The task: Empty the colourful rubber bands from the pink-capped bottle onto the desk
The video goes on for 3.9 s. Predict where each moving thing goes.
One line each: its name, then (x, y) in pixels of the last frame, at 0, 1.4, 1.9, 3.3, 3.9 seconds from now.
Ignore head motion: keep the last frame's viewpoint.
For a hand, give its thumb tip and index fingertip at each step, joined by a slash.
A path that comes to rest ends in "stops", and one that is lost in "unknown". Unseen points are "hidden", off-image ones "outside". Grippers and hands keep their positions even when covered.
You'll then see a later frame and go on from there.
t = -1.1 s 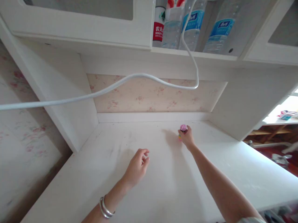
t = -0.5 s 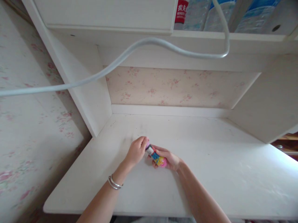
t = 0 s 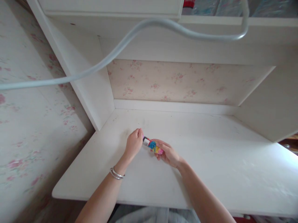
clear bottle of colourful rubber bands: (153, 146) (152, 146) (162, 139) (166, 137) (165, 137)
pink bottle cap: (142, 139) (140, 143) (148, 138) (152, 141) (151, 145)
left hand: (141, 129)/(142, 136) (141, 132)/(142, 142) (155, 141)/(153, 135) (155, 140)/(153, 135) (154, 138)/(153, 137)
right hand: (157, 144)/(151, 142) (152, 151)/(151, 147) (166, 136)/(165, 135) (170, 135)/(169, 135) (169, 136)/(168, 135)

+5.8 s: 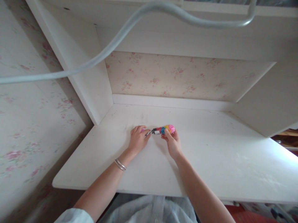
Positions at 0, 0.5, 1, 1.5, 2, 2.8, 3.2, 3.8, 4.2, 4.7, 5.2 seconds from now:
left hand: (150, 135)/(151, 131) (152, 132)/(153, 132) (151, 137)/(155, 128) (155, 136)/(153, 132) (155, 137)/(154, 127) (155, 137)/(155, 128) (154, 136)/(153, 129) (155, 134)/(151, 127) (156, 139)/(156, 132) (156, 137)/(154, 133) (157, 134)/(154, 127)
right hand: (166, 130)/(166, 128) (169, 129)/(168, 128) (169, 129)/(167, 129) (170, 129)/(168, 129) (165, 131)/(165, 130) (167, 130)/(166, 129) (162, 133)/(161, 132) (163, 131)/(161, 130) (162, 133)/(161, 134) (163, 132)/(162, 132) (165, 131)/(164, 131)

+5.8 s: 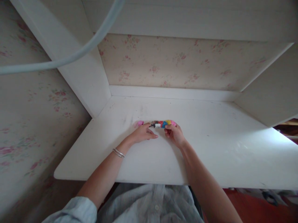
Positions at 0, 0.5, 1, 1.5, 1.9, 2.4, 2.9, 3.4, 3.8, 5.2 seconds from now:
clear bottle of colourful rubber bands: (164, 124) (164, 125) (165, 123) (169, 121) (167, 121) (168, 123) (170, 122) (166, 125) (166, 126) (168, 121)
left hand: (158, 137)/(158, 123) (158, 135)/(159, 123) (159, 130)/(156, 131) (151, 126)/(151, 123) (154, 127)/(154, 120) (158, 129)/(158, 125) (153, 125)/(154, 125) (158, 133)/(161, 124) (160, 134)/(162, 129) (148, 124)/(150, 125)
right hand: (166, 126)/(165, 126) (165, 127)/(165, 126) (169, 120)/(168, 123) (172, 119)/(172, 122) (170, 120)/(170, 122) (171, 121)/(171, 124) (174, 120)/(174, 123) (169, 124)/(169, 125) (169, 124)/(169, 125) (170, 120)/(172, 121)

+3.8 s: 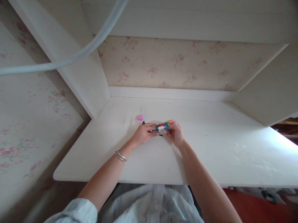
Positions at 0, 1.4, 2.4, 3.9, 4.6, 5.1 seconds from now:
clear bottle of colourful rubber bands: (165, 126) (167, 122) (168, 121) (169, 121) (164, 124) (164, 124)
left hand: (159, 134)/(161, 130) (147, 124)/(149, 125) (154, 127)/(157, 123) (153, 127)/(153, 126) (156, 132)/(159, 122) (156, 132)/(159, 129)
right hand: (168, 124)/(168, 126) (169, 121)/(171, 122) (173, 118)/(171, 123) (176, 117)/(175, 122) (168, 121)/(167, 125) (169, 120)/(168, 124)

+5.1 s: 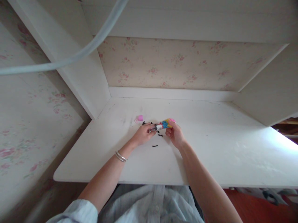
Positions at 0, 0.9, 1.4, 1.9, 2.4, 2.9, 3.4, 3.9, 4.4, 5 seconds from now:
left hand: (156, 132)/(159, 130) (159, 132)/(159, 122) (160, 132)/(161, 126) (159, 130)/(157, 127) (159, 131)/(157, 120) (158, 131)/(157, 125) (158, 129)/(155, 123) (160, 135)/(162, 125) (153, 132)/(159, 128) (155, 129)/(157, 127)

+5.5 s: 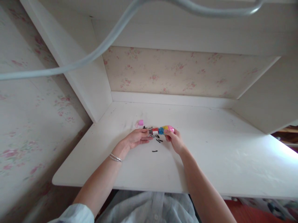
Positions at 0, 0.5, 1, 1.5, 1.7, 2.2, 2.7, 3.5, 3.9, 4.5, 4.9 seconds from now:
clear bottle of colourful rubber bands: (161, 131) (159, 130) (161, 129) (162, 127) (162, 127) (165, 126) (168, 129) (164, 129) (164, 130) stops
bunch of black and red rubber bands: (154, 136) (154, 136) (152, 134) (152, 133) (151, 134) (152, 133) (152, 134) (147, 130) stops
left hand: (152, 133)/(153, 132) (149, 129)/(150, 131) (147, 128)/(148, 128) (149, 126)/(151, 127) (150, 128)/(151, 129) (151, 129)/(150, 129) (149, 131)/(153, 131) (159, 142)/(161, 127) (161, 140)/(164, 129) (161, 147)/(163, 128) (160, 143)/(164, 131)
right hand: (165, 130)/(168, 135) (163, 134)/(164, 127) (166, 135)/(167, 126) (167, 129)/(167, 126) (167, 128)/(168, 128) (169, 126)/(170, 127) (169, 127)/(170, 125) (170, 125)/(169, 130) (169, 127)/(169, 132) (169, 128)/(170, 133) (169, 128)/(171, 134)

